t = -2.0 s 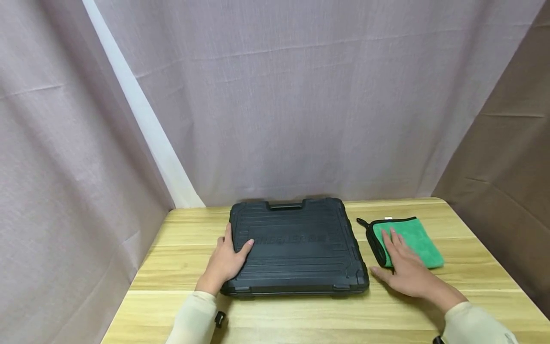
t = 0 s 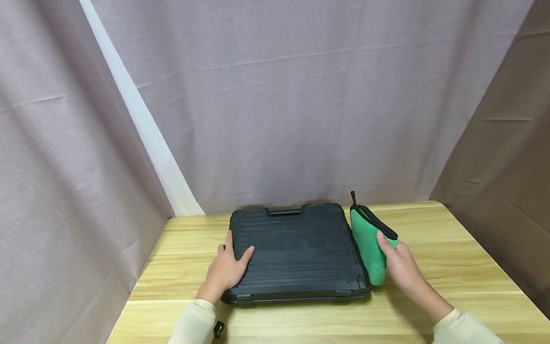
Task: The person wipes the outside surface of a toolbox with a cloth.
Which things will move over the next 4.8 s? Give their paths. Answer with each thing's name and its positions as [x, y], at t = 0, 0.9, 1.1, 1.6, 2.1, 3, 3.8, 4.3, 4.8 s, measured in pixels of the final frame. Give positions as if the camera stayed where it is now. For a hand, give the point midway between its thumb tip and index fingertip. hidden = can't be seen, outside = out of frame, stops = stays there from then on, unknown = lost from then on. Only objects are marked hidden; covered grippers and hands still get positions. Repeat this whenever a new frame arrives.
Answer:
green cloth with black trim: [372, 243] [327, 260] [328, 259] [318, 238] [312, 221] [328, 214] [335, 235] [338, 256] [331, 256]
right hand: [381, 237] [309, 272] [308, 271] [302, 248] [298, 229] [317, 220] [325, 239] [326, 268] [316, 269]

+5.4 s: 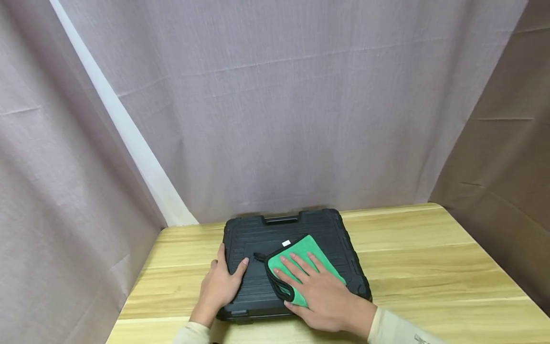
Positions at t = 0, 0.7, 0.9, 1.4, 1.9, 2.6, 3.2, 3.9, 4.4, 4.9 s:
green cloth with black trim: [315, 255] [301, 243] hidden hidden hidden [322, 222] [335, 262] [328, 262] [315, 265] [312, 256]

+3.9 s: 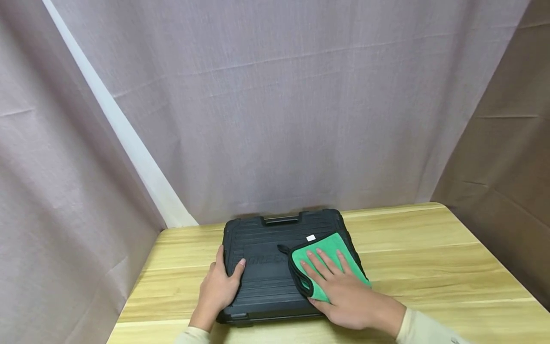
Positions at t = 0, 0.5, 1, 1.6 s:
green cloth with black trim: [327, 265] [315, 267] [312, 259] [306, 230]
right hand: [313, 277] [300, 279] [301, 272] [297, 240]

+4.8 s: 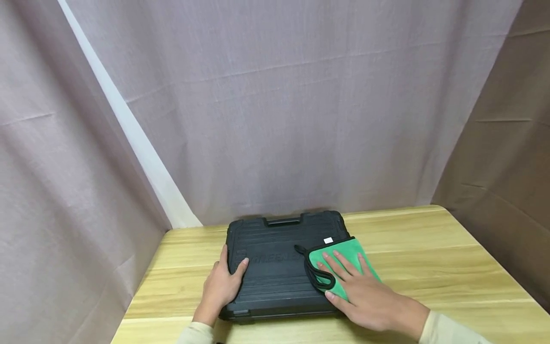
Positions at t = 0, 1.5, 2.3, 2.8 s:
green cloth with black trim: [340, 269] [310, 249] [318, 230] [323, 220]
right hand: [329, 277] [301, 261] unknown

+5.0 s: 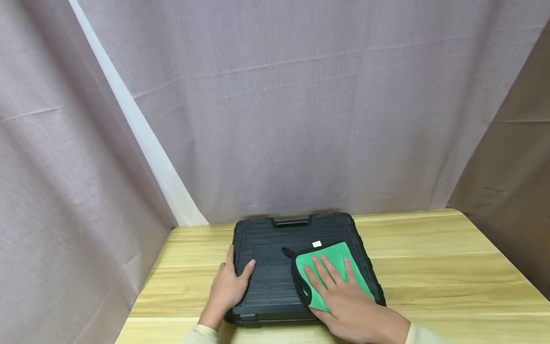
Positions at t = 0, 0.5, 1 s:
green cloth with black trim: [331, 273] [321, 273] [319, 256]
right hand: [316, 285] [307, 285] [310, 265]

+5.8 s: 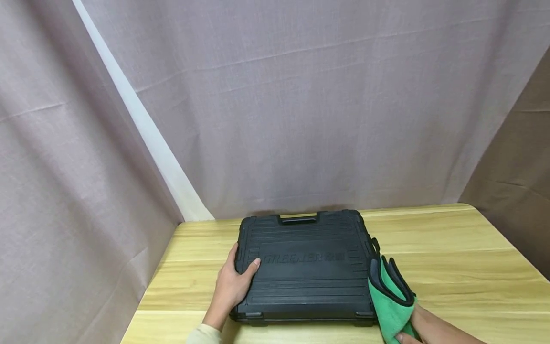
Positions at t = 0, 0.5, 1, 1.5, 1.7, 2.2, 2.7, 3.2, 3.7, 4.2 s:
green cloth with black trim: [392, 301] [381, 298] [374, 296] [347, 295] [343, 295] [338, 291] [329, 278] [329, 277] [353, 267] [352, 266]
right hand: [398, 307] [388, 296] [356, 300] [334, 303] [331, 303] [323, 287] [314, 262] [317, 260] [342, 253] [338, 273]

